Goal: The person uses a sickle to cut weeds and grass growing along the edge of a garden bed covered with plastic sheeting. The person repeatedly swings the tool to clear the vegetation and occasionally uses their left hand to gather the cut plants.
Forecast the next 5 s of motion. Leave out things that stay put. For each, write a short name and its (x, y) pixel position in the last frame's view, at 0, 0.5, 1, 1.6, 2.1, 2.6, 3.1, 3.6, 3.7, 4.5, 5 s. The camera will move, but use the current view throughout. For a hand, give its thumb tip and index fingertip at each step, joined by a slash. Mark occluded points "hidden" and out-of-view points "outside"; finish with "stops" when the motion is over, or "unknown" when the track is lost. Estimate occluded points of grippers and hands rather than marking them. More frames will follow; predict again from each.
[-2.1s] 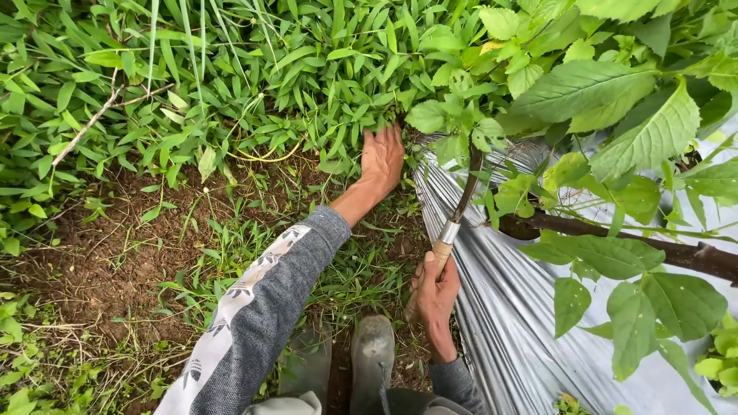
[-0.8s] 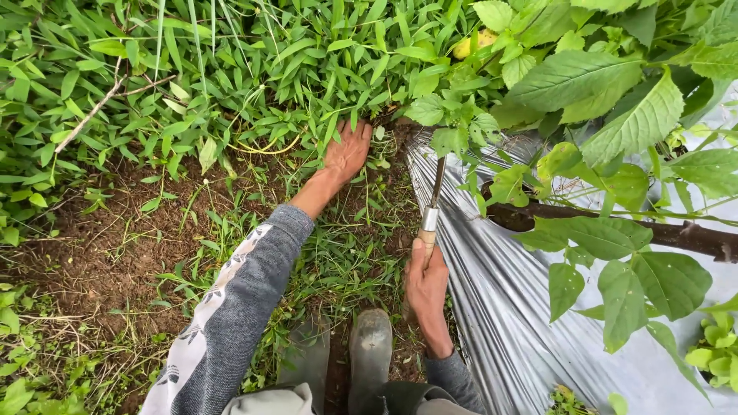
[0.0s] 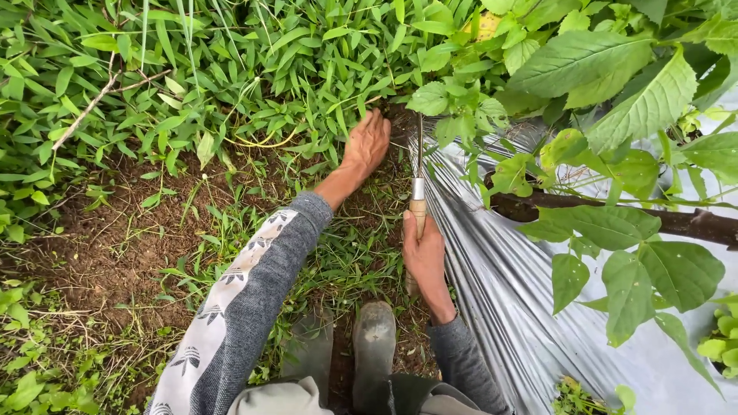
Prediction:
sickle with wooden handle: (419, 190) (427, 209) (424, 192) (421, 181) (434, 203) (424, 201) (414, 229) (424, 226) (423, 210) (423, 180) (407, 207)
left hand: (373, 145)/(385, 123) (362, 138)/(370, 132) (363, 137)/(368, 132) (366, 144)/(372, 131) (389, 166)/(401, 124) (361, 149)/(377, 132) (350, 149)/(358, 141) (350, 174)/(361, 154) (358, 186)/(367, 155) (321, 178)/(328, 183) (315, 195)/(323, 203)
right hand: (401, 215)/(403, 233) (410, 236)/(406, 254) (407, 221)/(404, 240) (407, 206)/(404, 223) (420, 230)/(414, 244) (409, 226)/(404, 242) (402, 255)/(396, 272) (412, 251)/(403, 268) (409, 236)/(403, 254) (407, 216)/(399, 227) (393, 245)/(388, 260)

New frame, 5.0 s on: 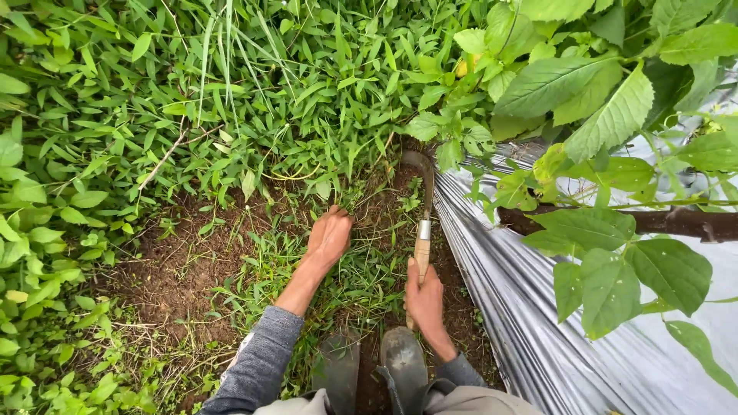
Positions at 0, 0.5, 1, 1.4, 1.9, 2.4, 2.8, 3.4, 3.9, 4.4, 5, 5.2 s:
sickle with wooden handle: (424, 229) (436, 231) (437, 209) (437, 200) (420, 209) (412, 230) (411, 213) (423, 209) (421, 200) (417, 198) (405, 212) (400, 252)
left hand: (343, 223)/(350, 230) (370, 272)/(367, 255) (368, 294)/(365, 266) (363, 285)/(363, 264) (361, 286)/(364, 267) (361, 286)/(362, 267) (363, 288)/(362, 266) (365, 289)/(362, 266) (364, 290)/(361, 266) (366, 293)/(361, 268) (358, 287)/(361, 266) (358, 284)/(363, 264)
right hand: (412, 266)/(408, 280) (424, 267)/(420, 279) (425, 245)/(418, 254) (423, 233)/(417, 246) (410, 238)/(402, 256) (403, 261)/(396, 275) (403, 243)/(395, 257) (413, 241)/(407, 253) (411, 230)/(404, 243) (408, 228)/(400, 242) (403, 241)/(396, 258) (398, 285)/(394, 299)

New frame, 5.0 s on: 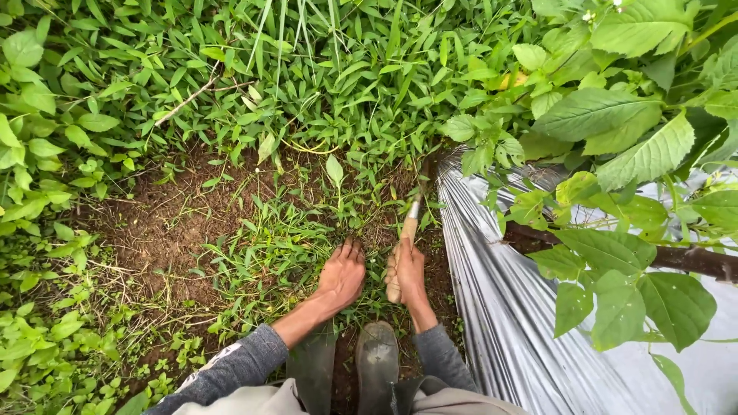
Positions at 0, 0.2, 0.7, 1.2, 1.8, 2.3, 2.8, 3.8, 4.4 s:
sickle with wooden handle: (413, 211) (399, 249) (374, 227) (429, 238) (434, 217) (423, 225) (397, 238) (432, 225) (417, 252)
bunch of cut green weeds: hidden hidden hidden hidden hidden hidden (350, 191) (350, 191) (370, 197)
left hand: (350, 275)/(356, 256) (349, 272)/(358, 254) (347, 267)/(356, 253) (350, 277)/(353, 251) (354, 279)/(354, 254) (352, 275)/(352, 253) (346, 260)/(357, 231) (350, 254)/(352, 239) (390, 228)/(395, 213)
right hand: (405, 238)/(394, 254) (390, 280)/(383, 293) (369, 262)/(372, 274) (412, 263)/(402, 271) (418, 242)/(405, 251) (411, 252)/(400, 264) (390, 268)/(382, 279) (418, 249)/(408, 263) (404, 279)/(398, 291)

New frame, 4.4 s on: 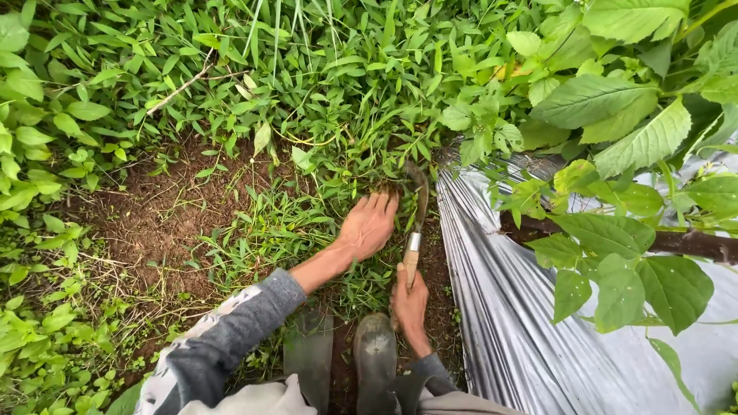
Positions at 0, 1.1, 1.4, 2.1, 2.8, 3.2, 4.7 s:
sickle with wooden handle: (414, 242) (418, 214) (436, 208) (424, 216) (418, 205) (417, 214) (388, 211)
bunch of cut green weeds: (367, 187) (327, 153) (328, 154) (346, 154) (327, 153) (313, 177) (318, 189)
left hand: (387, 218)/(392, 203) (331, 181)/(345, 174) (343, 169)/(338, 169) (374, 190)/(358, 167) (341, 176)/(335, 179) (342, 223)/(335, 196) (342, 276)/(338, 228)
right hand: (401, 268)/(396, 281) (406, 238)/(397, 251) (421, 228)/(408, 241) (412, 238)/(404, 253) (410, 229)/(398, 241) (412, 239)/(396, 250) (388, 236)/(376, 255)

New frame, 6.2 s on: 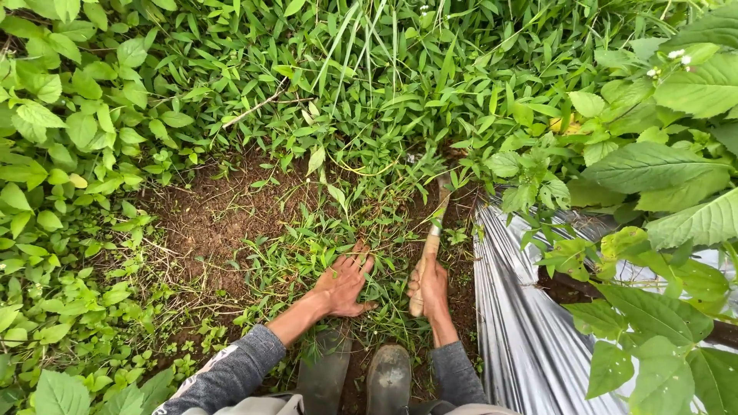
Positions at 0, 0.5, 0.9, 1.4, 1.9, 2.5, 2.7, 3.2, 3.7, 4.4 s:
sickle with wooden handle: (436, 228) (437, 228) (446, 223) (443, 219) (427, 223) (423, 237) (438, 216) (428, 209) (419, 211) (413, 237)
right hand: (432, 253)/(417, 268) (428, 254)/(413, 264) (435, 248)/(418, 259) (433, 242)/(418, 253) (418, 248)/(405, 259) (418, 264)/(405, 277) (431, 236)/(415, 248) (421, 235)/(407, 247) (415, 235)/(401, 248) (411, 264)/(398, 280)

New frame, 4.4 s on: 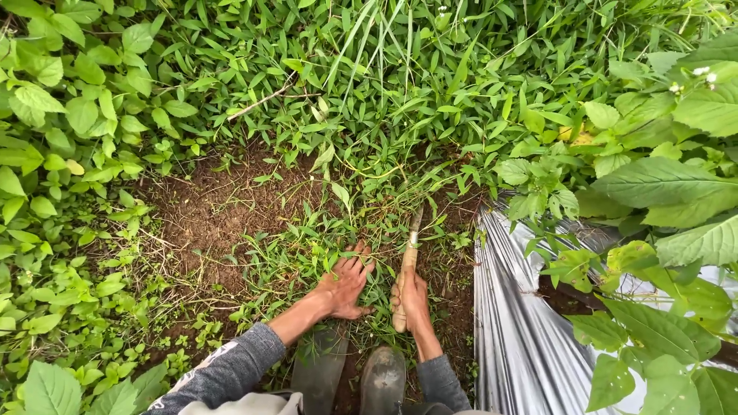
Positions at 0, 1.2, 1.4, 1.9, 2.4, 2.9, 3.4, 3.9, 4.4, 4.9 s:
sickle with wooden handle: (413, 239) (436, 213) (407, 212) (405, 212) (427, 216) (403, 248) (404, 247) (426, 241) (448, 229) (441, 219)
bunch of cut green weeds: (366, 211) (366, 211) (366, 211) (366, 211) (366, 211) (352, 206) (322, 193) (302, 189) (303, 197) (307, 201)
left hand: (368, 312)/(377, 261) (372, 302)/(377, 265) (364, 302)/(370, 270) (364, 302)/(369, 270) (365, 294)/(370, 269) (378, 271)/(374, 215) (346, 243)/(342, 219) (327, 216)/(312, 204) (324, 228)/(307, 212) (327, 236)/(311, 222)
right hand: (410, 266)/(396, 282) (430, 234)/(414, 245) (407, 237)/(396, 252) (407, 235)/(397, 252) (424, 242)/(409, 257) (404, 277)/(393, 295) (406, 277)/(395, 291) (420, 270)/(404, 281) (435, 252)/(416, 261) (428, 244)/(411, 252)

